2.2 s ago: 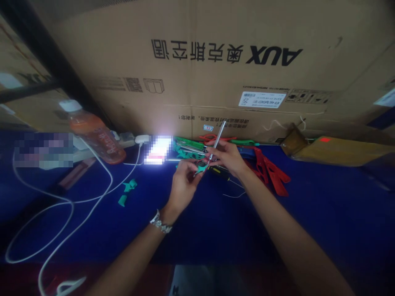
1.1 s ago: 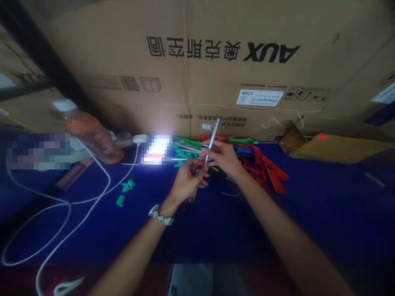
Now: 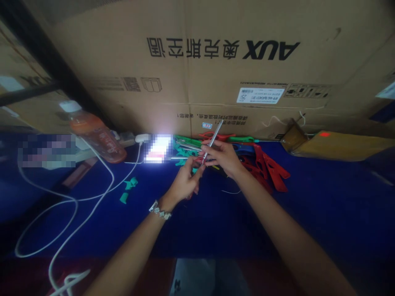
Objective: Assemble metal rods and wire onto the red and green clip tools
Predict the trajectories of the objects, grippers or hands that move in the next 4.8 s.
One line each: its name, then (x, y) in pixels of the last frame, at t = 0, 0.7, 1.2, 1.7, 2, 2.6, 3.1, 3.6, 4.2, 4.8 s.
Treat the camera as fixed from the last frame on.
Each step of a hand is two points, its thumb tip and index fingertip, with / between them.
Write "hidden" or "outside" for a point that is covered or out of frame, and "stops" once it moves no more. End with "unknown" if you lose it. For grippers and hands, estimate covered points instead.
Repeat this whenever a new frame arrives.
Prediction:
red tool body with metal rod: (205, 159) (206, 160) (206, 160) (216, 162) (235, 161) (251, 160) (257, 159) (260, 159) (222, 151) (229, 151)
red plastic shell half: hidden hidden hidden hidden hidden hidden hidden (230, 156) (195, 143) (207, 158)
left hand: (206, 167)/(202, 163) (208, 169)/(203, 167) (208, 170)/(203, 167) (218, 168)/(211, 167) (226, 159)/(224, 167) (247, 168)/(239, 170) (226, 160)/(230, 156) (225, 156)/(227, 157) (194, 154)/(191, 143) (204, 166)/(205, 153)
right hand: (201, 147)/(201, 144) (201, 150)/(202, 148) (202, 149)/(206, 152) (215, 152)/(218, 154) (238, 150)/(239, 152) (258, 148)/(256, 150) (265, 144)/(263, 148) (269, 144)/(268, 149) (227, 137)/(230, 143) (232, 138)/(236, 144)

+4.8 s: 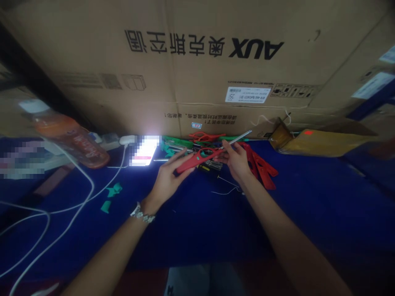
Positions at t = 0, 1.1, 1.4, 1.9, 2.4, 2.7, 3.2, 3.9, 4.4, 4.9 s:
red tool body with metal rod: (218, 152) (222, 148) (222, 149) (221, 151) (215, 154) (214, 155) (213, 157) stops
red plastic shell half: (196, 160) (199, 158) (201, 157) (201, 158) (192, 156) (185, 164) hidden hidden hidden (168, 171)
left hand: (193, 168)/(194, 154) (189, 168)/(192, 153) (189, 167)/(192, 153) (189, 169)/(193, 152) (188, 167)/(186, 161) (184, 168)/(181, 163) (209, 159)/(210, 159) (206, 159)/(205, 158) (206, 157)/(207, 158) (207, 160)/(207, 157)
right hand: (221, 139)/(225, 145) (220, 141)/(223, 146) (224, 138)/(220, 146) (218, 142)/(216, 145) (214, 142)/(216, 151) (213, 144)/(215, 152) (214, 148)/(213, 153) stops

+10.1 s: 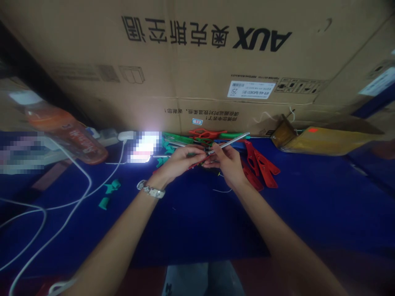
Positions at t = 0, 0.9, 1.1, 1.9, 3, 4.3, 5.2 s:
left hand: (206, 157)/(207, 156) (207, 156)/(207, 154) (206, 156)/(207, 153) (206, 155)/(205, 155) (206, 158)/(205, 155) (205, 157)/(205, 156) (169, 169)/(166, 163)

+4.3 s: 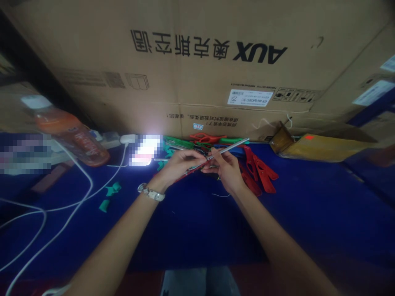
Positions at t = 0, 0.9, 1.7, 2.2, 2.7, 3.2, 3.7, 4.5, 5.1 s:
red tool body with metal rod: (212, 156) (211, 159) (212, 159) (221, 155) (223, 153) (222, 153) (221, 154) (218, 154) (214, 154)
red plastic shell half: hidden (169, 165) (187, 151) (199, 161) (202, 161) (200, 155) (200, 158) (196, 157) (193, 160)
left hand: (206, 162)/(205, 161) (170, 173)/(167, 167) (180, 162)/(183, 153) (194, 168)/(198, 155) (193, 169)/(199, 157) (189, 163)/(193, 151) (189, 166)/(194, 152) (185, 164)/(191, 150) (185, 166)/(182, 164)
right hand: (212, 149)/(211, 155) (213, 149)/(213, 156) (215, 147)/(214, 155) (219, 145)/(219, 153) (221, 145)/(220, 151) (220, 145)/(221, 152) (220, 145)/(218, 151) (215, 152)/(219, 148) (212, 152)/(216, 148)

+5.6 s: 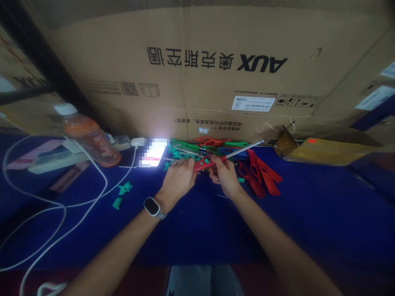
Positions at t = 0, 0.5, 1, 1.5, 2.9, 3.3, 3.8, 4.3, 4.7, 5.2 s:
red tool body with metal rod: (221, 159) (215, 158) (216, 161) (220, 160) (219, 162) (218, 163) (217, 162) (217, 160) (217, 161) (215, 164)
left hand: (193, 170)/(192, 168) (195, 173)/(197, 169) (201, 176)/(203, 174) (205, 174)/(206, 164) (201, 174)/(207, 164) (202, 175)/(206, 163) (201, 175)/(203, 164) (201, 173)/(201, 160) (201, 174)/(202, 161) (202, 174)/(202, 164)
right hand: (209, 154)/(211, 164) (206, 158)/(208, 161) (216, 152)/(209, 163) (223, 149)/(215, 163) (220, 153)/(215, 163) (218, 156)/(213, 164) (216, 156)/(211, 163) (215, 157)/(217, 156) (214, 156)/(223, 161) (212, 157)/(220, 162)

